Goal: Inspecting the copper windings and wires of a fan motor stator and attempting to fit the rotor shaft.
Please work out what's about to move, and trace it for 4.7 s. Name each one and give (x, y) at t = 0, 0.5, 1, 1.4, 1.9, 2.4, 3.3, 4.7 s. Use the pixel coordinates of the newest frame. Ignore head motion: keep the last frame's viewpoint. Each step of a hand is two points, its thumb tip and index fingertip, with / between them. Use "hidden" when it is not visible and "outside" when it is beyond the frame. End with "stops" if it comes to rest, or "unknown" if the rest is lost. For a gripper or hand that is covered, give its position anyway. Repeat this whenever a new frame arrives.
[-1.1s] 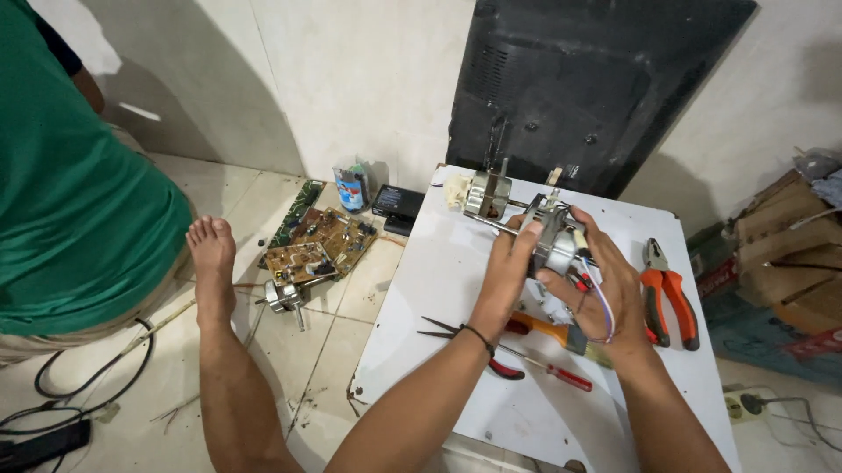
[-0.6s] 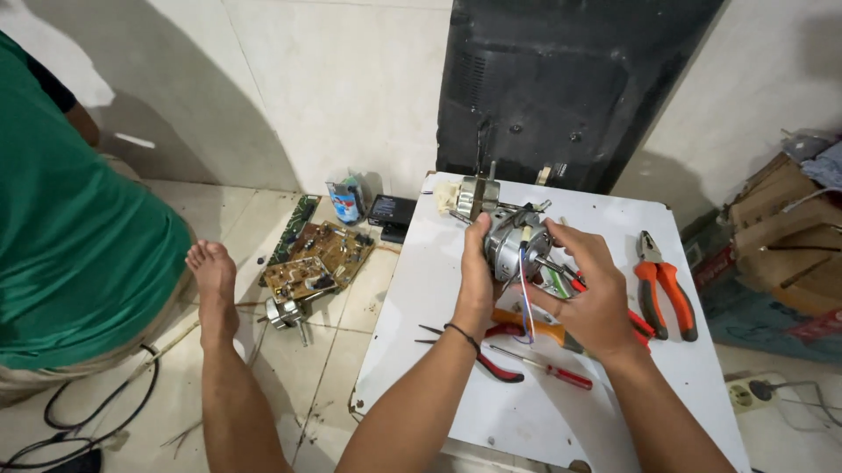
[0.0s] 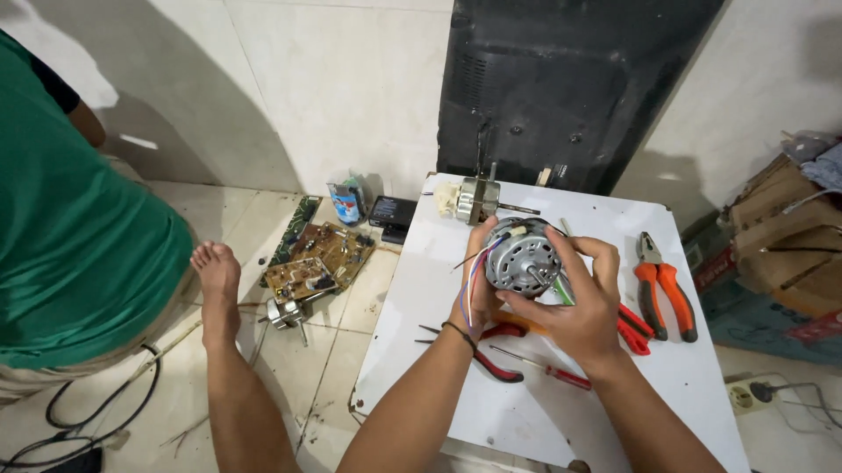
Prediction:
fan motor stator with copper windings and wires: (524, 261) (539, 248) (545, 239) (553, 242) (527, 235) (542, 244) (531, 228) (561, 238)
silver motor end cover with rotor shaft: hidden (514, 242) (515, 244) (532, 263) (501, 245) (521, 256) (519, 251) (582, 256)
left hand: (480, 216)/(509, 224) (508, 221)/(521, 219) (547, 262)/(505, 195) (570, 285)/(527, 216) (518, 253)/(495, 207) (552, 280)/(517, 219) (569, 284)/(519, 200) (584, 282)/(547, 233)
right hand: (502, 285)/(549, 234) (524, 280)/(557, 210) (540, 265)/(569, 201) (550, 261)/(581, 201) (548, 275)/(550, 225) (554, 257)/(553, 232) (553, 270)/(597, 251) (654, 218)/(590, 215)

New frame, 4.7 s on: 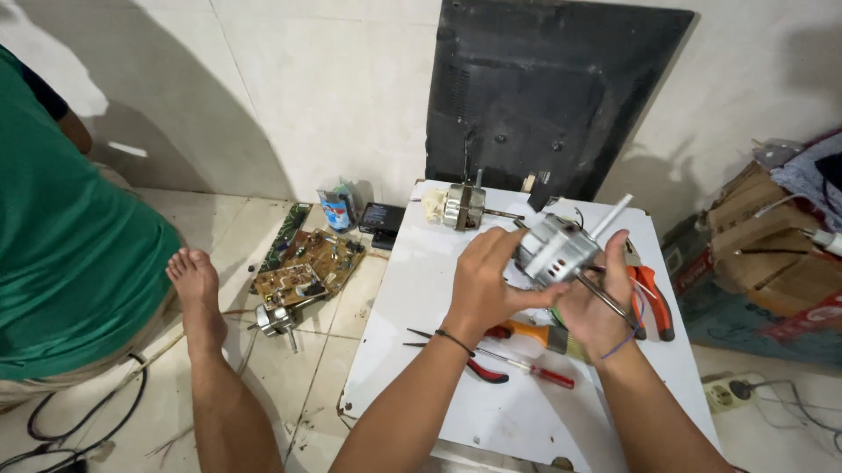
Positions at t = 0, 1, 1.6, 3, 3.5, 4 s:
fan motor stator with copper windings and wires: (542, 240) (567, 262) (503, 241) (548, 237) (531, 244) (538, 240)
silver motor end cover with rotor shaft: (563, 258) (557, 266) (491, 260) (519, 235) (492, 232) (441, 224)
left hand: (565, 283)/(529, 236) (541, 252)/(541, 237) (443, 231)/(486, 224) (449, 213)/(496, 201) (513, 229)/(494, 218) (441, 202)/(453, 216)
right hand: (629, 220)/(570, 219) (617, 238)/(578, 240) (498, 290)/(513, 242) (514, 278)/(561, 204) (519, 276)/(546, 208) (566, 262)/(561, 226)

